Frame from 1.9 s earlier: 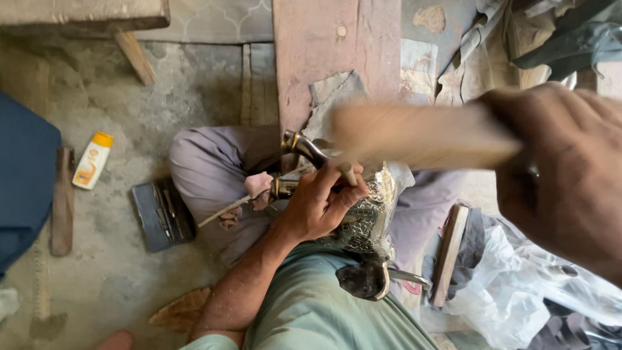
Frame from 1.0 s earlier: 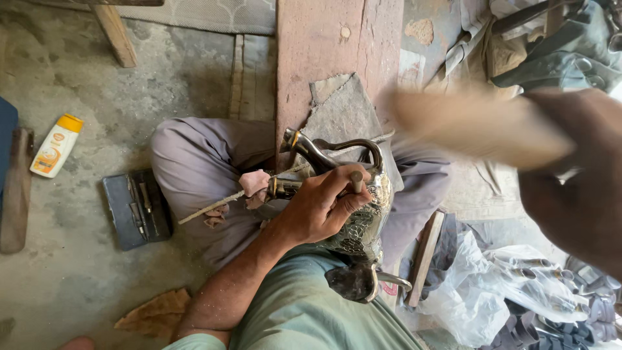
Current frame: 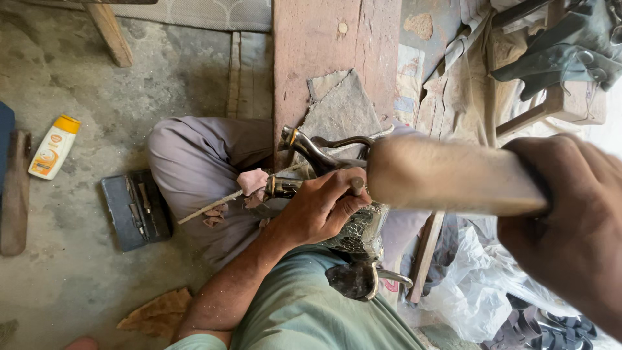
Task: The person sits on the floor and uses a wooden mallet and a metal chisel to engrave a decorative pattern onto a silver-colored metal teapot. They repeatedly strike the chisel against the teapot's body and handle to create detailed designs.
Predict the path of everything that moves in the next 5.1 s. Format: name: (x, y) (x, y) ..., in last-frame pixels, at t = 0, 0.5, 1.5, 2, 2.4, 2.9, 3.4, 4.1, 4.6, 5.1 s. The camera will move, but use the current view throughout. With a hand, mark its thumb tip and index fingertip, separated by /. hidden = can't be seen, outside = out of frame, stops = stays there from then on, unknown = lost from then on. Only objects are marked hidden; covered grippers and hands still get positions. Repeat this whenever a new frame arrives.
wooden mallet: (462, 178) (507, 196) (492, 151) (497, 83) (474, 90) (454, 98) (466, 103) (493, 124) (470, 126) (547, 130)
metal chisel: (357, 188) (282, 174) (402, 170) (397, 165) (393, 162) (391, 159) (392, 160) (387, 168) (389, 167) (61, 190)
engraved silver animal-shaped teapot: (355, 222) (355, 222) (382, 225) (382, 216) stops
left hand: (367, 204)/(366, 178) (299, 181)/(288, 163) (415, 177)/(403, 152) (411, 175)/(398, 152) (408, 173)/(394, 150) (407, 170)/(394, 155) (406, 173)/(392, 149) (404, 171)/(382, 168) (406, 169)/(396, 149) (97, 196)/(85, 195)
right hand: (509, 202)/(506, 155) (530, 221)/(543, 183) (526, 172)/(522, 137) (517, 141)/(522, 103) (515, 132)/(508, 107) (518, 130)/(515, 101) (529, 125)/(527, 97) (559, 141)/(561, 96) (540, 124)/(519, 93) (562, 157)/(559, 124)

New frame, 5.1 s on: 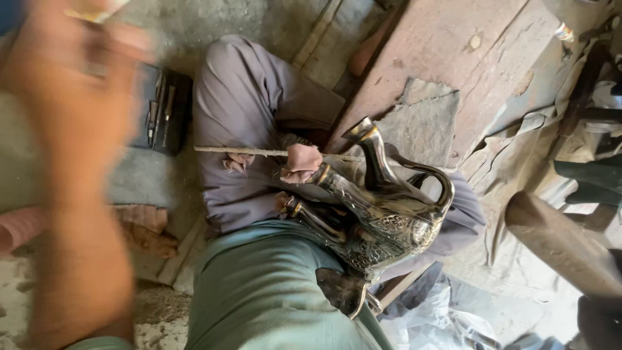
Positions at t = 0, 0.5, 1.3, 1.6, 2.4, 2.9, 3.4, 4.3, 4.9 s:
wooden mallet: (564, 245) (546, 246) outside outside outside outside (614, 239) (548, 251) (607, 266)
metal chisel: (89, 15) (102, 81) (444, 207) (440, 204) (450, 224) (438, 210) (436, 209) (432, 213) (432, 205)
left hand: (128, 50)/(113, 40) (106, 101)/(93, 89) (431, 221)/(456, 199) (426, 206)/(455, 199) (420, 213)/(451, 216) (425, 228)/(448, 202) (418, 225)/(452, 201) (410, 220)/(455, 208) (416, 226)/(444, 202)
right hand: (562, 275)/(578, 247) (563, 282)/(596, 248) (598, 267)/(620, 278) (563, 250)/(607, 248) (583, 264)/(605, 265) (582, 274)/outside (595, 254)/(605, 244) (592, 288)/(609, 260) (580, 269)/(593, 268)

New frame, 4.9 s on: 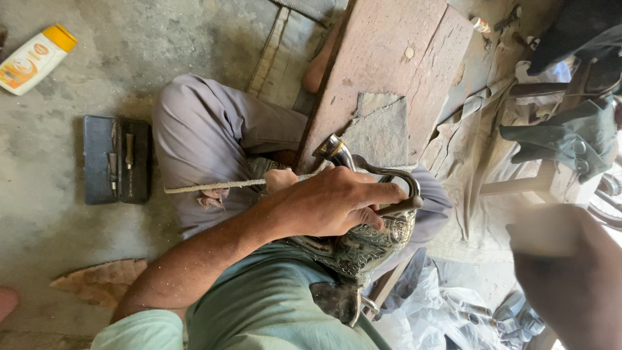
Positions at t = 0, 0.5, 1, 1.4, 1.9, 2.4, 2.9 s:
wooden mallet: (544, 231) (564, 233) (568, 218) (504, 200) (553, 206) (549, 232) (508, 223)
left hand: (384, 228)/(405, 203) (381, 219)/(400, 196) (381, 215)/(397, 199) (386, 219)/(407, 200) (385, 225)/(416, 201) (381, 211)/(416, 201) (383, 229)/(411, 207)
right hand: (525, 238)/(534, 235) (512, 219)/(532, 208) (518, 206)/(531, 210) (520, 218)/(534, 201) (520, 210)/(539, 205) (502, 223)/(519, 225) (503, 232)/(517, 229)

